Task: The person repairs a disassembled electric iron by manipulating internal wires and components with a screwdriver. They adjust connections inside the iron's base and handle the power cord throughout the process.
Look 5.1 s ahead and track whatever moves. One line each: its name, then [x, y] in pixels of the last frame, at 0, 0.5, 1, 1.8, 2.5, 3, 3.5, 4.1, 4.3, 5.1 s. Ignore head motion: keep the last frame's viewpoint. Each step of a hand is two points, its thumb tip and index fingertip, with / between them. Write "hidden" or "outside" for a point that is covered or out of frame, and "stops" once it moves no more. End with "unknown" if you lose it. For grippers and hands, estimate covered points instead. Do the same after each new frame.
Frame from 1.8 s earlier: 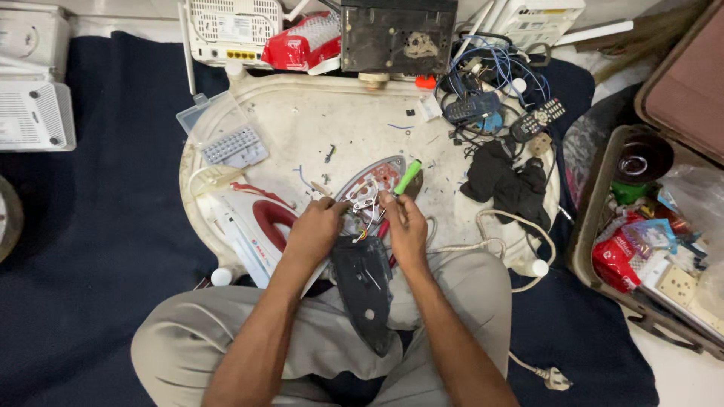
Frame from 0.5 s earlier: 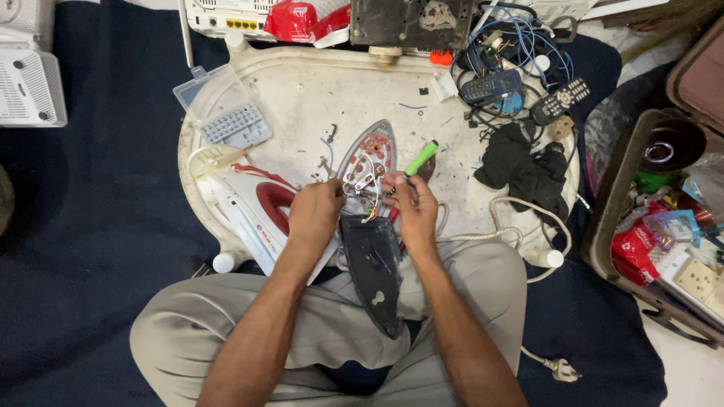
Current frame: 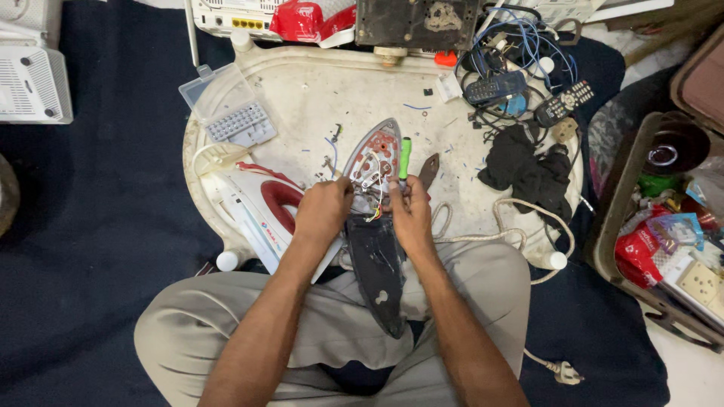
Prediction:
green-handled screwdriver: [404, 162] [402, 166] [406, 171] [445, 184] [410, 193] [424, 184] [427, 172] [429, 167] [429, 167] [427, 160]
metal iron soleplate with wiring: [371, 165] [377, 162] [378, 169] [384, 173] [379, 175] [379, 176] [381, 176] [378, 169] [376, 169] [369, 168]
dark plastic iron base cover: [377, 269] [381, 269] [373, 274] [373, 269] [379, 261] [376, 263] [377, 260] [384, 256] stops
left hand: [349, 192]/[347, 189] [348, 194]/[363, 171] [372, 178]/[355, 150] [371, 183]/[380, 152] [380, 176]/[375, 140] [373, 178]/[354, 143] [361, 178]/[351, 153] [369, 199]/[350, 191] [365, 196]/[355, 189] [367, 194]/[345, 187]
right hand: [391, 186]/[391, 183] [373, 203]/[390, 183] [373, 209]/[381, 186] [404, 198]/[412, 187] [400, 194]/[407, 180] [402, 188]/[405, 181] [403, 186]/[410, 169] [404, 179]/[409, 169] [403, 178]/[409, 166] [397, 175]/[403, 160]

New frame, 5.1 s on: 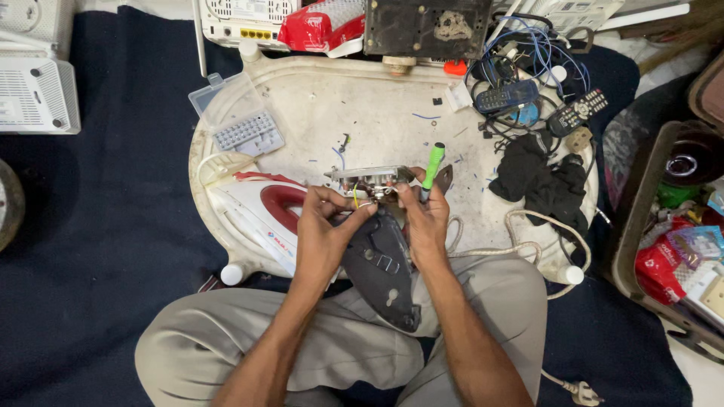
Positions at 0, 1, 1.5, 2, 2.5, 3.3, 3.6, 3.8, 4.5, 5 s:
left hand: [369, 207]/[348, 200] [355, 202]/[346, 192] [367, 202]/[367, 191] [369, 205]/[355, 189] [367, 204]/[343, 192] [372, 203]/[367, 190] [376, 207]/[373, 195] [378, 205]/[359, 192] [375, 207]/[375, 196] [377, 205]/[361, 195]
right hand: [400, 187]/[407, 171] [402, 186]/[409, 171] [404, 188]/[410, 172] [394, 192]/[399, 177] [396, 193]/[402, 175] [396, 194]/[400, 176] [399, 198]/[401, 177] [396, 201]/[401, 175] [393, 207]/[407, 177] [394, 209]/[407, 176]

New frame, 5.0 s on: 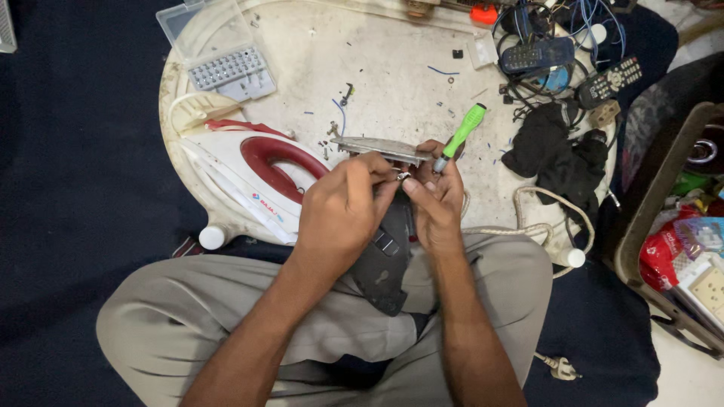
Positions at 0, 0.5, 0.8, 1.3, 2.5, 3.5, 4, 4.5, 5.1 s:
green-handled screwdriver: [460, 136] [463, 137] [462, 138] [478, 142] [463, 139] [454, 138] [460, 136] [457, 138] [466, 154]
metal iron soleplate with wiring: [382, 150] [390, 149] [394, 150] [413, 142] [405, 144] [380, 149] [384, 147] [388, 148] [409, 149]
left hand: [394, 182]/[378, 170] [397, 188]/[385, 178] [378, 180]/[371, 167] [319, 149]/[326, 134] [386, 188]/[381, 173] [387, 185]/[380, 177] [385, 186]/[376, 179] [374, 176]/[369, 168] [404, 184]/[407, 168]
right hand: [407, 186]/[424, 146] [408, 181]/[428, 150] [408, 180]/[428, 151] [407, 175]/[441, 156] [393, 175]/[430, 153] [400, 175]/[419, 153] [408, 171]/[424, 152] [404, 161]/[420, 152] [435, 175]/[431, 168]

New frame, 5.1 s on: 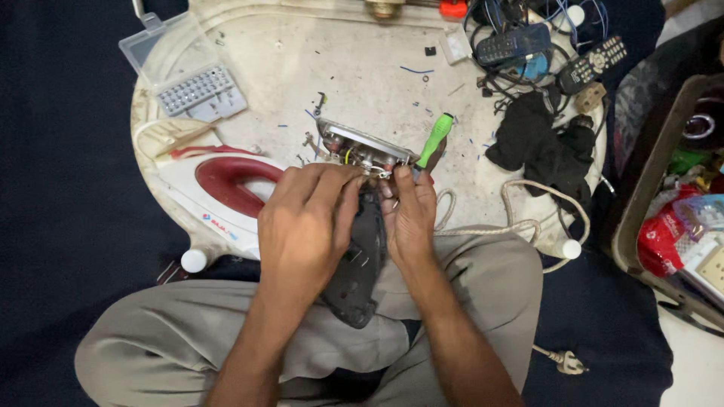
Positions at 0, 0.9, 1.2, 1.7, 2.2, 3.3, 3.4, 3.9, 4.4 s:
left hand: [355, 184]/[356, 168] [368, 190]/[373, 175] [368, 190]/[374, 173] [366, 193]/[373, 172] [370, 191]/[372, 172] [370, 191]/[372, 176] [371, 191]/[372, 178] [367, 187]/[356, 174] [369, 184]/[364, 171]
right hand: [403, 169]/[398, 163] [405, 173]/[406, 153] [402, 179]/[405, 156] [395, 182]/[405, 155] [392, 185]/[405, 155] stops

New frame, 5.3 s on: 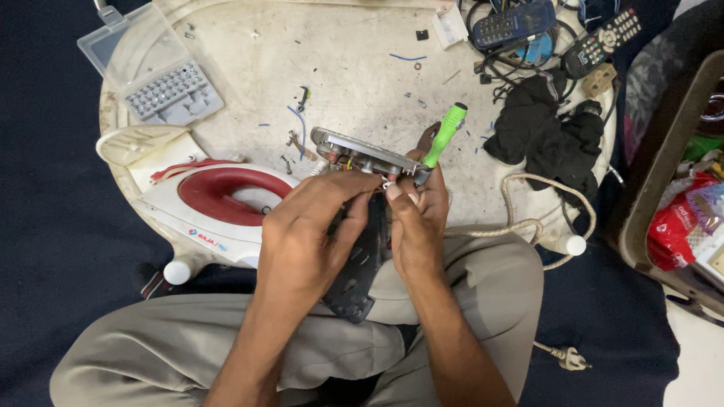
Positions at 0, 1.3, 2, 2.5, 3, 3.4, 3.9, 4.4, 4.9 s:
green-handled screwdriver: [442, 140] [439, 139] [437, 141] [429, 140] stops
metal iron soleplate with wiring: [368, 156] [359, 152] [355, 144] [346, 143] [345, 146] [343, 148] [341, 154] [342, 148] [348, 146]
left hand: [365, 201]/[370, 177] [369, 213]/[378, 172] [369, 213]/[376, 171] [371, 193]/[368, 173] [365, 181]/[352, 160] [363, 184]/[345, 150] [364, 185]/[328, 151] [365, 182]/[331, 156] [362, 187]/[334, 159]
right hand: [390, 191]/[408, 156] [386, 194]/[406, 153] [385, 183]/[410, 141] [378, 181]/[396, 148] [373, 180]/[394, 145] [374, 179]/[395, 144] [373, 180]/[392, 150] [379, 175]/[398, 143] [381, 172]/[399, 142]

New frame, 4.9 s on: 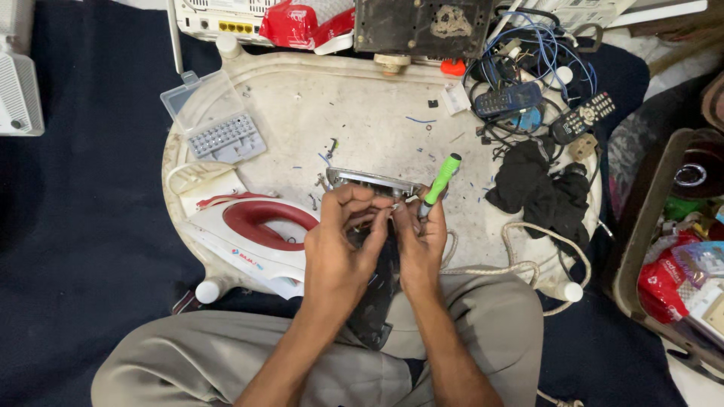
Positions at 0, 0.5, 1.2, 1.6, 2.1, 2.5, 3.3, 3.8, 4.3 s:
left hand: [385, 214]/[364, 191] [379, 211]/[360, 189] [376, 230]/[364, 206] [379, 226]/[375, 208] [379, 221]/[376, 203] [373, 228]/[377, 200] [377, 225]/[381, 199] [378, 227]/[382, 202] [380, 214]/[378, 194]

